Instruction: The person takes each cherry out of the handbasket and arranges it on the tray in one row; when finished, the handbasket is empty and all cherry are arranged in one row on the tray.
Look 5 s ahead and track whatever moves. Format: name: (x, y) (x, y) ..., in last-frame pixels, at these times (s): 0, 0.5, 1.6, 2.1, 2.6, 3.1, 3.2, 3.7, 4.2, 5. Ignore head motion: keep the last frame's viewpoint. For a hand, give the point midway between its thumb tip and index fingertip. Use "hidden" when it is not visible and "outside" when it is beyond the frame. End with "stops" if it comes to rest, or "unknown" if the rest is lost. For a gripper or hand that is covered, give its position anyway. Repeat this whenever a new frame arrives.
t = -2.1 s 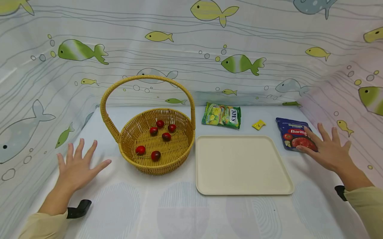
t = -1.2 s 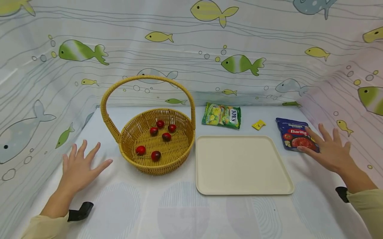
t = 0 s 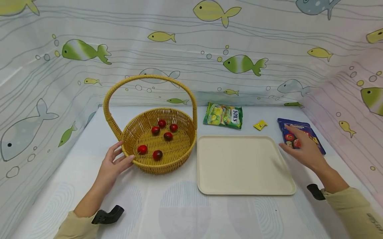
right hand: (281, 135) (269, 134) (244, 133) (232, 132) (222, 133) (210, 133) (207, 133) (196, 136) (185, 138) (171, 132)

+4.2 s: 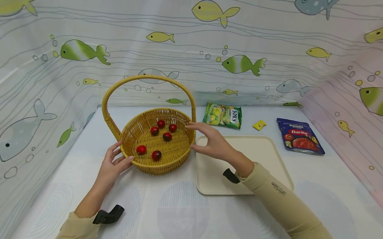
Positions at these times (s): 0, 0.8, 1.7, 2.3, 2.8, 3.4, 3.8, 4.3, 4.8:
right hand: (184, 138) (169, 132) (147, 119) (141, 120) (146, 127) (150, 135) (151, 136) (146, 136) (149, 140)

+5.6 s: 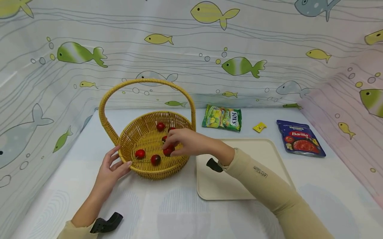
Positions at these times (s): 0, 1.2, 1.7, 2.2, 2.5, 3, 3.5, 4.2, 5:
red cherry: (169, 150) (209, 155) (217, 160) (217, 163) stops
right hand: (163, 154) (204, 160) (212, 165) (212, 167) (213, 165) (209, 159) (199, 152) (184, 144) (169, 138)

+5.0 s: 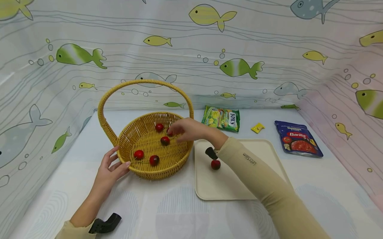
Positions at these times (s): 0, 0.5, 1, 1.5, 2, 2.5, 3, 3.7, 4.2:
red cherry: (159, 127) (159, 127) (159, 127) (159, 127) (158, 128) (153, 129) (153, 141) (152, 141) (149, 141)
right hand: (167, 139) (157, 134) (154, 127) (150, 126) (154, 130) (152, 132) (148, 137) (146, 143) (143, 143)

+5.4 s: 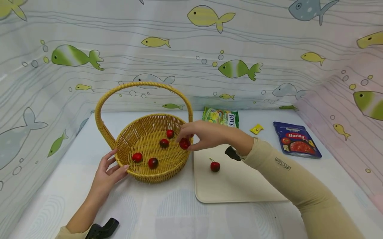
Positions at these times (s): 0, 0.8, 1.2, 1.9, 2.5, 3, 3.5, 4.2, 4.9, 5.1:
red cherry: (185, 143) (221, 157) (228, 163) (229, 168) stops
right hand: (179, 148) (216, 162) (224, 167) (225, 171) (226, 169) (224, 157) (214, 147) (188, 142) (165, 141) (160, 139)

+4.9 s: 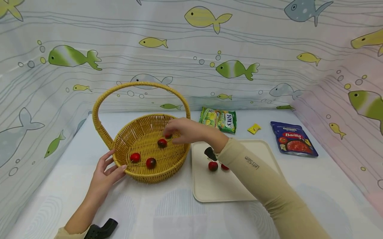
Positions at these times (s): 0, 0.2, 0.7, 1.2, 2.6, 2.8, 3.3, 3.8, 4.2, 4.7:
red cherry: (168, 135) (168, 135) (168, 135) (168, 135) (153, 135) (150, 136) (158, 140) (181, 143) (196, 148) (211, 153)
right hand: (163, 141) (158, 138) (150, 132) (146, 130) (148, 138) (144, 139) (152, 143) (174, 147) (190, 152) (206, 157)

